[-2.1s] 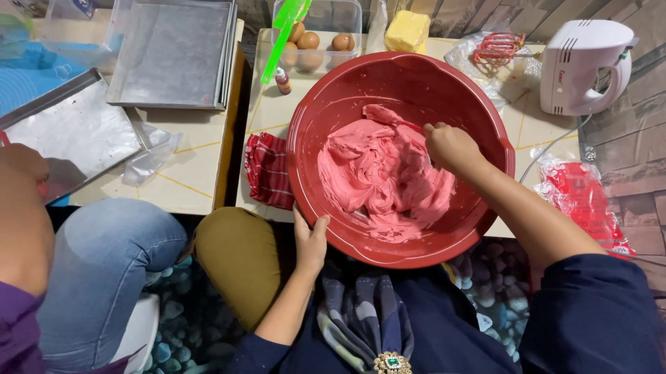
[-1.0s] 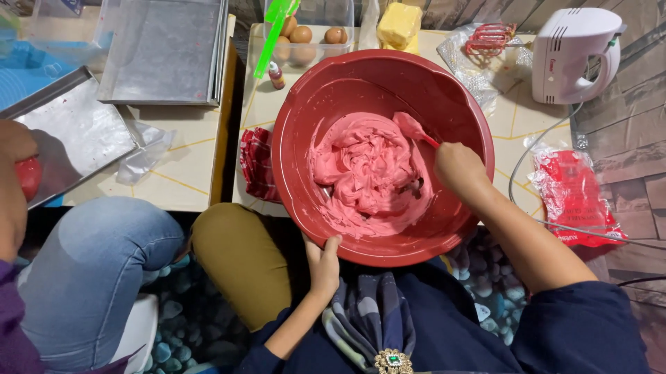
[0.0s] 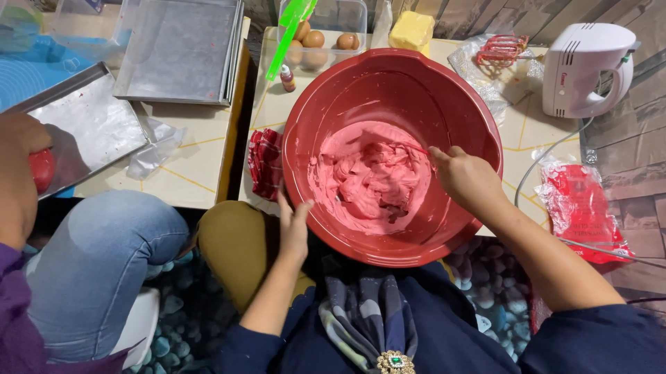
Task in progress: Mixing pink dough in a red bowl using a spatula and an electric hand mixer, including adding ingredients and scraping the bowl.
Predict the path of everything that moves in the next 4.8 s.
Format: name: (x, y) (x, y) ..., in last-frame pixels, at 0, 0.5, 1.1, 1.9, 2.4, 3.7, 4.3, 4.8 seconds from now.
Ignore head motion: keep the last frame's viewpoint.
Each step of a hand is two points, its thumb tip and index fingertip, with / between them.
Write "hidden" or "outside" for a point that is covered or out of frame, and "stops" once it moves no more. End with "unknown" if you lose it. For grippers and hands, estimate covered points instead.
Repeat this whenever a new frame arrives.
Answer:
red spatula: (416, 149) (380, 137) (433, 129) (382, 148) (396, 126) (410, 121) (383, 144) (403, 123)
pink dough: (371, 178) (369, 177) (363, 172) (369, 172) (369, 167) stops
left hand: (314, 198)/(283, 177) (322, 213)/(299, 188) (357, 235)/(316, 215) (305, 182)/(284, 149) (307, 195)/(285, 174) (300, 183)/(278, 160) stops
right hand: (447, 169)/(432, 150) (402, 149)/(390, 141) (456, 147)/(450, 138) (410, 157)/(394, 144) (413, 133)/(402, 128) (434, 143)/(427, 130) (400, 159)/(390, 146) (418, 129)/(411, 127)

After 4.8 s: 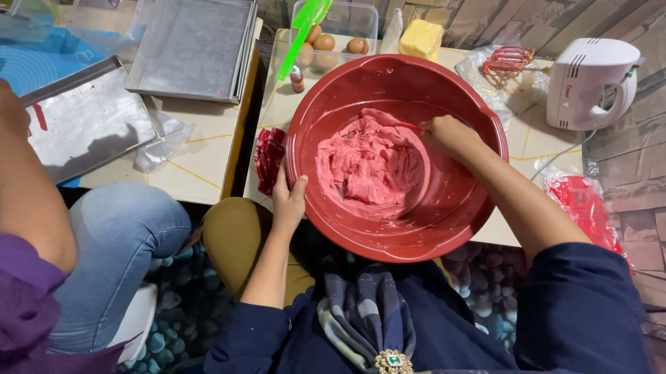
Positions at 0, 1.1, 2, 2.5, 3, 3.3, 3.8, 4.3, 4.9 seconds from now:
red spatula: (411, 127) (375, 140) (390, 129) (424, 139) (370, 148) (411, 138) (400, 127) (376, 170) (423, 138)
left hand: (308, 178)/(290, 154) (315, 196)/(292, 175) (316, 208)/(302, 180) (304, 197)/(267, 174) (309, 201)/(290, 169) (297, 192)/(265, 168) (318, 220)/(291, 194) (301, 184)/(287, 153) (310, 182)/(287, 160)
right hand: (426, 133)/(418, 131) (397, 149)/(386, 139) (408, 135)/(407, 135) (451, 157)/(440, 144) (396, 155)/(382, 145) (441, 151)/(430, 141) (416, 131)/(417, 134) (401, 176)/(385, 168) (441, 151)/(440, 149)

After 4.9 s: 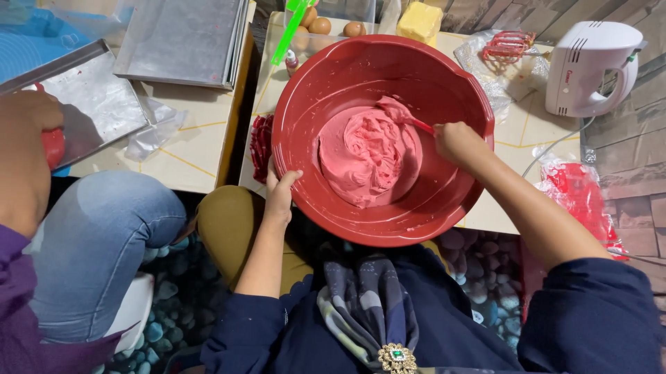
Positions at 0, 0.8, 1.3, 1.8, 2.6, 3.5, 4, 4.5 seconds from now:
red spatula: (421, 126) (431, 177) (407, 158) (374, 145) (409, 184) (411, 158) (421, 152) (433, 109)
right hand: (439, 139)/(438, 137) (469, 187)/(453, 174) (429, 167)/(421, 162) (400, 159)/(387, 148) (433, 194)/(424, 186) (432, 174)/(430, 168) (450, 175)/(440, 162) (449, 116)/(449, 114)

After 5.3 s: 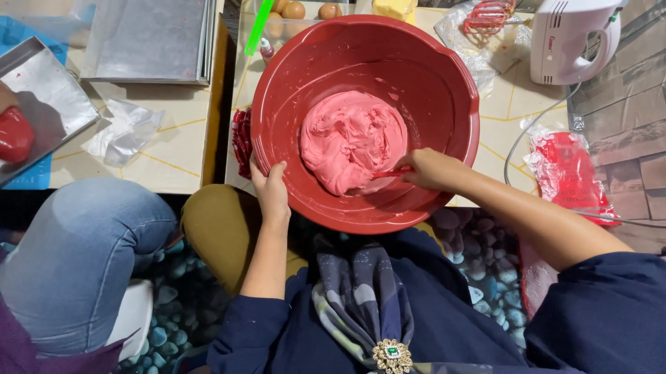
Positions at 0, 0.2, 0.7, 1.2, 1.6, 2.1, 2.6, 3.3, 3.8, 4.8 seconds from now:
red spatula: (390, 175) (387, 150) (395, 149) (401, 142) (425, 171) (396, 118) (419, 140) (440, 167) (391, 140) (392, 153)
right hand: (403, 179)/(396, 173) (402, 156)/(398, 150) (409, 159)/(406, 156) (427, 152)/(428, 156) (451, 180)/(452, 183) (419, 131)/(411, 120) (452, 151)/(445, 152) (462, 182)/(466, 185) (422, 158)/(407, 144) (414, 169)/(403, 161)

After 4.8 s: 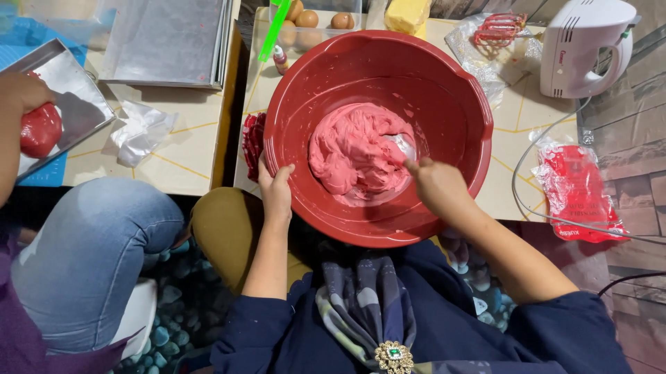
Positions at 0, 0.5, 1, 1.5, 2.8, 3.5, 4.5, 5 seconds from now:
red spatula: (399, 159) (414, 198) (401, 161) (398, 160) (422, 171) (437, 135) (392, 162) (436, 144)
left hand: (298, 166)/(275, 142) (306, 172)/(279, 155) (318, 183)/(289, 169) (316, 182)/(288, 168) (307, 167)/(282, 150) stops
right hand: (420, 176)/(410, 167) (443, 204)/(435, 200) (417, 177)/(414, 168) (413, 172)/(407, 157) (460, 180)/(442, 174) (454, 162)/(453, 164) (416, 177)/(407, 170) (460, 158)/(456, 156)

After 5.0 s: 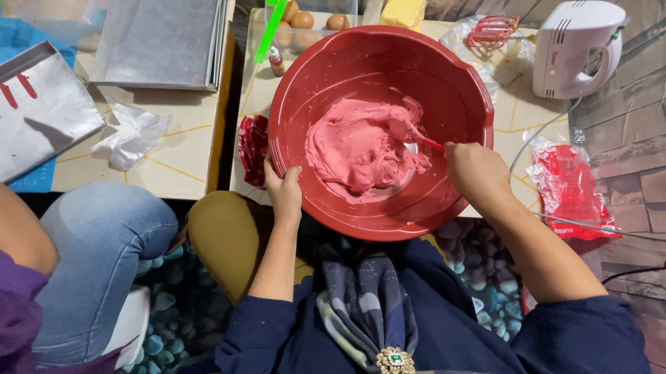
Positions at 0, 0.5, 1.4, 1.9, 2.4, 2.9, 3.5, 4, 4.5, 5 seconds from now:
red spatula: (433, 144) (382, 167) (411, 129) (460, 98) (417, 135) (421, 134) (415, 125) (354, 63) (321, 69) (303, 64)
left hand: (304, 167)/(279, 147) (302, 168)/(278, 146) (303, 169)/(280, 146) (303, 167)/(280, 146) (302, 167)/(279, 146) (295, 166)/(260, 145) (414, 135)/(419, 123) (356, 59)/(354, 50) (324, 62)/(321, 55) (303, 54)/(299, 46)
right hand: (458, 159)/(453, 157) (410, 184)/(396, 169) (434, 147)/(426, 140) (479, 157)/(476, 127) (444, 176)/(436, 153) (444, 124)/(441, 119) (436, 141)/(435, 113) (604, 81)/(640, 54) (583, 71)/(618, 42) (584, 65)/(600, 51)

